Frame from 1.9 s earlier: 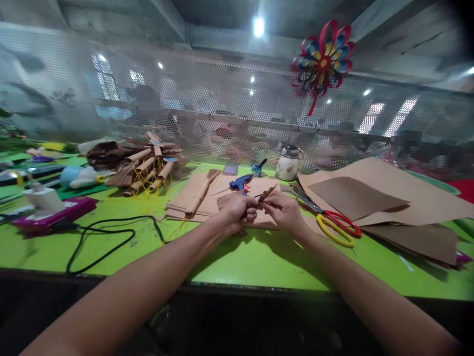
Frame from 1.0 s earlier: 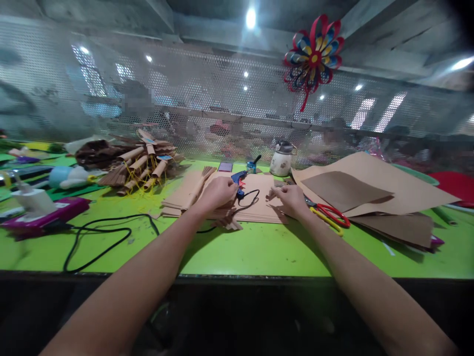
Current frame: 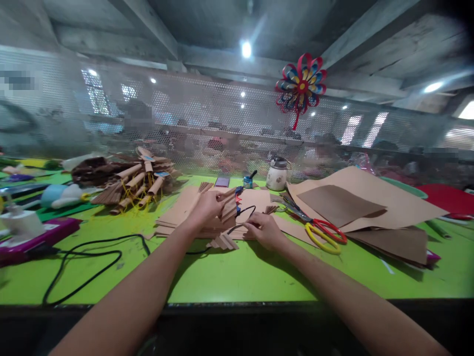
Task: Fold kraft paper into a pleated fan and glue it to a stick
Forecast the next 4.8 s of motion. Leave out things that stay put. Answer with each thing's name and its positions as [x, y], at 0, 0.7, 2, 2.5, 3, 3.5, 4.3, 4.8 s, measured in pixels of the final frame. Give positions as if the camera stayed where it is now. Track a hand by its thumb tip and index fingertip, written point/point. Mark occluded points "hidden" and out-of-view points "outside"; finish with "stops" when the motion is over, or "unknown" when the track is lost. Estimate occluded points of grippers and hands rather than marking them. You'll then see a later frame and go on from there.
pleated kraft paper sheet: [229, 209] [253, 215] [253, 218] [254, 217] [253, 227] [259, 229] stops
left hand: [225, 205]/[228, 201] [252, 211]/[253, 205] [253, 207]/[251, 204] [249, 208]/[248, 213] [251, 214]/[249, 223] [255, 220]/[256, 223] [250, 220]/[257, 216] [254, 223]/[263, 218]
right hand: [245, 224]/[244, 229] [261, 213]/[256, 201] [265, 207]/[265, 207] [267, 200]/[265, 196] [257, 214]/[255, 199] [256, 214]/[255, 201] [260, 213]/[257, 196] [264, 213]/[260, 200]

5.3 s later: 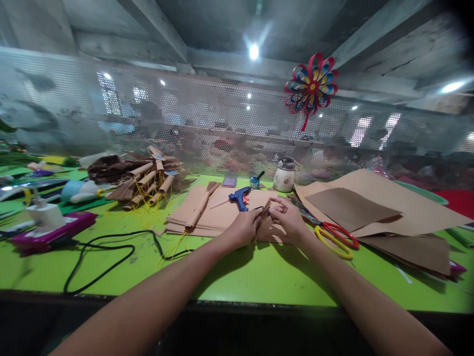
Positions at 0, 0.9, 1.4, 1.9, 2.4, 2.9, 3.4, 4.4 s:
pleated kraft paper sheet: [265, 222] [262, 217] [266, 215] [261, 214] [261, 215] [264, 215] [259, 213] [266, 209]
right hand: [269, 212]/[268, 200] [263, 221]/[267, 196] [263, 217]/[266, 195] [263, 221]/[264, 197] [263, 218]/[263, 197] [264, 213]/[268, 195] [261, 218]/[262, 222] [260, 217]/[262, 215]

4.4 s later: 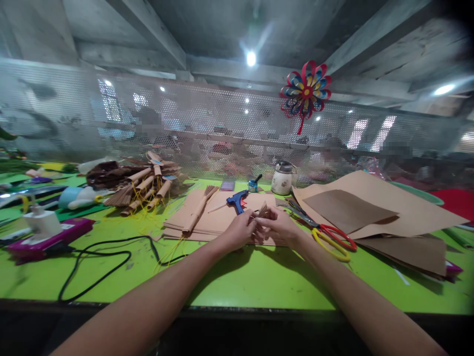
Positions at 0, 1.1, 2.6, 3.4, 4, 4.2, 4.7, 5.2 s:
pleated kraft paper sheet: [263, 213] [273, 211] [269, 203] [273, 205] [261, 222] stops
left hand: [260, 221]/[260, 222] [261, 221]/[257, 226] [259, 217]/[258, 224] [262, 217]/[258, 223] [252, 215]/[250, 219] [251, 214]/[251, 218] [253, 215]/[255, 218] [254, 218]/[256, 222]
right hand: [256, 221]/[258, 218] [282, 199]/[285, 200] [265, 213]/[263, 211] [264, 213]/[263, 213] [256, 222]/[251, 215] stops

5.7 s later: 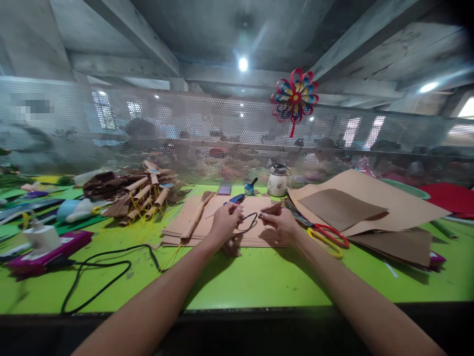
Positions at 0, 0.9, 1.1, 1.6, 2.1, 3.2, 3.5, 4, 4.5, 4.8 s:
pleated kraft paper sheet: [272, 211] [269, 221] [266, 221] [264, 224] [258, 226] [257, 235] stops
kraft paper stick with fanned tip and yellow string: [197, 216] [203, 210] [199, 198] [227, 190] [216, 191] [205, 183] [214, 195] [222, 200] [222, 195] [222, 196]
blue hot glue gun: [236, 201] [236, 201] [236, 201] [236, 201] [236, 201] [272, 184] [268, 185] [258, 194] [248, 204] [249, 205]
left hand: [242, 207]/[242, 211] [205, 216]/[198, 219] [203, 206]/[198, 210] [234, 201]/[230, 203] [230, 203]/[222, 202] [214, 192]/[217, 199] [223, 202]/[222, 209] [231, 207]/[229, 214] [226, 207]/[225, 211] [226, 207]/[225, 212]
right hand: [262, 215]/[262, 212] [266, 230]/[261, 222] [271, 221]/[267, 214] [268, 211]/[269, 216] [255, 209]/[256, 216] [264, 190]/[267, 188] [265, 186]/[260, 190] [258, 195]/[252, 204] [245, 211]/[247, 221] [245, 211]/[248, 221]

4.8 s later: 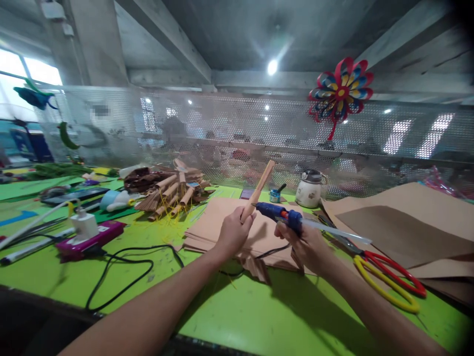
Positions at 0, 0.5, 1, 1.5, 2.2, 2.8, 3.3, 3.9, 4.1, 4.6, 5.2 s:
left hand: [253, 215]/[251, 221] [254, 215]/[253, 206] [256, 217]/[256, 213] [256, 217]/[255, 220] [256, 216]/[254, 223] [254, 222]/[253, 225] [255, 222]/[253, 225] stops
right hand: [279, 225]/[280, 236] [281, 224]/[280, 237] [281, 222]/[281, 237] [282, 218]/[283, 240] [281, 220]/[287, 243] stops

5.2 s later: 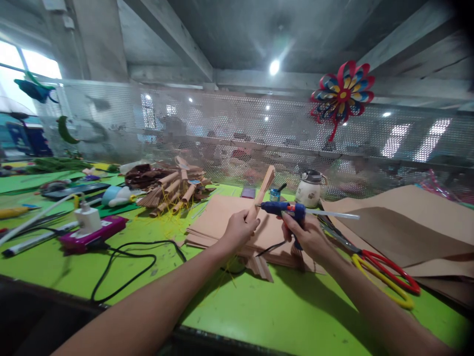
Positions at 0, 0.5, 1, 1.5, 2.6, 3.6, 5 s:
kraft paper stick with fanned tip and yellow string: [256, 205] [257, 205] [255, 204] [256, 205] [247, 206] [237, 198] [254, 203]
blue hot glue gun: [287, 212] [286, 212] [285, 211] [285, 213] [288, 211] [258, 211] [266, 218]
left hand: [259, 222]/[256, 223] [259, 221]/[255, 224] [258, 221]/[256, 223] [258, 222]/[256, 224] [255, 217]/[251, 220] [245, 206]/[243, 207] [258, 211]/[256, 217]
right hand: [284, 216]/[289, 238] [282, 217]/[288, 239] [283, 216]/[290, 238] [283, 218]/[289, 238] [286, 214]/[290, 235] [266, 220]/[266, 211] [305, 251]/[308, 256]

